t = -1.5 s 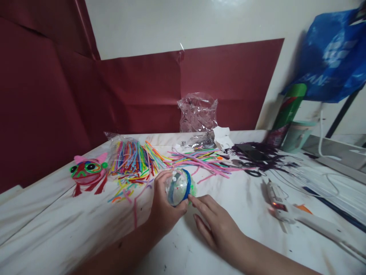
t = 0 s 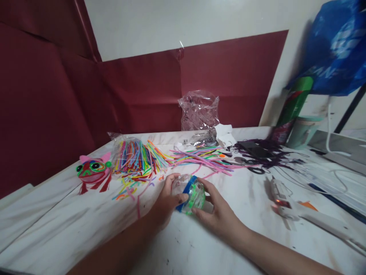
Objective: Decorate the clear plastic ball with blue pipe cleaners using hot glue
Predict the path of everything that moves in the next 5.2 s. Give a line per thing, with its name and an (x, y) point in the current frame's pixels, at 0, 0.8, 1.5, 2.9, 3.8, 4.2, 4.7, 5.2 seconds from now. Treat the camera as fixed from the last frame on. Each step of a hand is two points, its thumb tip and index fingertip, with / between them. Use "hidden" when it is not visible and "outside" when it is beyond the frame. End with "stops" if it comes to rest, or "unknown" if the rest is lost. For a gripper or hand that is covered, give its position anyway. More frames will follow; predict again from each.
left hand: (187, 196)/(180, 178) (186, 199)/(181, 180) (189, 195)/(182, 177) (189, 195)/(180, 179) (177, 178)/(173, 185) (181, 180)/(176, 181) (187, 192)/(178, 181) (186, 194)/(178, 182)
right hand: (196, 208)/(197, 180) (196, 212)/(195, 184) (197, 209)/(196, 182) (196, 196)/(196, 182) (196, 194)/(197, 182) (196, 195)/(198, 182) (195, 203)/(197, 182) (194, 209)/(196, 183)

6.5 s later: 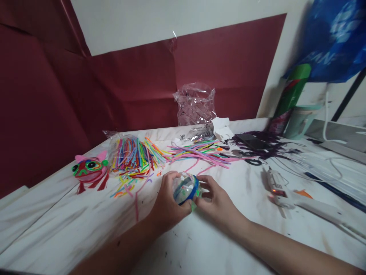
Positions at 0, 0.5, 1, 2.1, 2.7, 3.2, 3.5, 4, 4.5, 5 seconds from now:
clear plastic ball with blue band and green pattern: (186, 189) (183, 191) (182, 192) (182, 192) (183, 193) (190, 196) (193, 192) (194, 191) (191, 193) (189, 194)
left hand: (186, 201)/(180, 178) (182, 190)/(173, 175) (185, 195)/(176, 177) (179, 190)/(173, 175) (180, 192)/(175, 176) (191, 203)/(182, 181) (186, 186)/(182, 178) (188, 197)/(183, 178) (189, 193)/(182, 177) (188, 194)/(180, 177)
right hand: (195, 197)/(194, 181) (204, 182)/(202, 186) (198, 200)/(187, 199) (197, 186)/(204, 198) (198, 184)/(198, 185) (195, 198)/(192, 178) (200, 182)/(195, 173) (200, 180)/(196, 174) (196, 184)/(195, 176) (203, 177)/(202, 177)

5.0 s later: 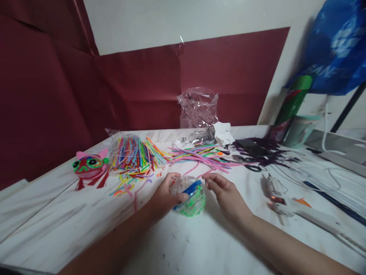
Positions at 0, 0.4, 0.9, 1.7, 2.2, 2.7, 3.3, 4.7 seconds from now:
clear plastic ball with blue band and green pattern: (189, 196) (187, 195) (189, 194) (185, 192) (180, 183) (181, 186) (178, 184) (182, 186)
white hot glue gun: (287, 205) (287, 205) (287, 205) (287, 205) (287, 205) (284, 201) (281, 197) (226, 208)
left hand: (188, 196)/(181, 178) (189, 199)/(181, 179) (190, 199)/(181, 178) (186, 197)/(179, 176) (178, 178)/(173, 167) (180, 181)/(176, 168) (179, 183)/(174, 168) (183, 191)/(176, 172)
right hand: (205, 179)/(203, 179) (200, 194)/(197, 197) (211, 177)/(211, 188) (194, 206)/(193, 182) (233, 168)/(226, 161) unknown

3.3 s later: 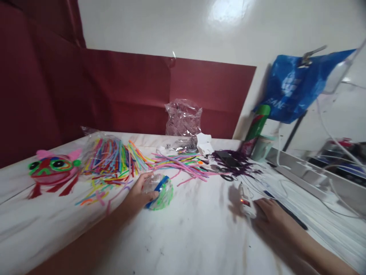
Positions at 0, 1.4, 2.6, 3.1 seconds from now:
white hot glue gun: (248, 205) (201, 216) stops
left hand: (159, 191)/(155, 175) (163, 200)/(157, 179) stops
right hand: (256, 214)/(253, 213) (202, 228)/(201, 234) (198, 229)/(203, 235) (198, 230)/(200, 236)

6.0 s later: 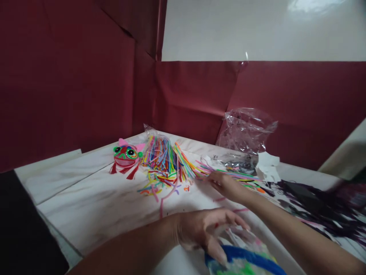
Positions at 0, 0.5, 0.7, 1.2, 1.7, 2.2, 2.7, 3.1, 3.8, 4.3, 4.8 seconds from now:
clear plastic ball with blue band and green pattern: (243, 256) (227, 229) (225, 234) (228, 249) (224, 222) (224, 224) (223, 227) (223, 227) (224, 228) stops
blue pipe cleaner: hidden hidden (185, 158) (230, 147) outside (298, 261) outside (327, 272) (324, 269) outside outside
left hand: outside/(243, 231) (210, 266)/(246, 234) (214, 274)/(242, 236) (215, 244)/(228, 212) (221, 220)/(219, 197) (230, 231)/(220, 199) (227, 239)/(222, 203) (228, 240)/(223, 204) (228, 237)/(223, 205) (231, 239)/(224, 206) (231, 222)/(225, 206)
right hand: (208, 181)/(205, 185) (180, 165)/(181, 164) (193, 161)/(194, 163) (275, 140)/(281, 146) (350, 187)/(340, 203) (254, 228)/(253, 236) (249, 234)/(249, 243) (247, 234)/(244, 243) (246, 237)/(245, 237) (244, 234)/(248, 242) (243, 235)/(249, 242)

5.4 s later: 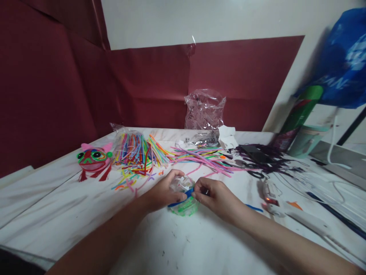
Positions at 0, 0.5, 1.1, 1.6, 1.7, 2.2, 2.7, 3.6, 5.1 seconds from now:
clear plastic ball with blue band and green pattern: (183, 196) (182, 196) (182, 196) (182, 196) (183, 196) (183, 195) (182, 195) (183, 195) (177, 177)
blue pipe cleaner: (246, 205) (247, 208) (251, 205) (251, 207) (251, 207) (199, 192) (248, 208) (242, 201) (200, 156)
left hand: (185, 198)/(184, 178) (186, 200)/(185, 177) (183, 198)/(184, 177) (184, 200)/(185, 177) (184, 199)/(184, 177) (184, 200)/(185, 177) (186, 200)/(183, 179) (186, 199)/(183, 179) (165, 168)/(173, 161)
right hand: (194, 195)/(198, 198) (193, 196)/(197, 199) (197, 194)/(198, 196) (198, 197)/(199, 198) (198, 196)/(200, 199) (197, 197)/(200, 201) (197, 199)/(198, 202) (198, 198)/(198, 201) (222, 166)/(219, 165)

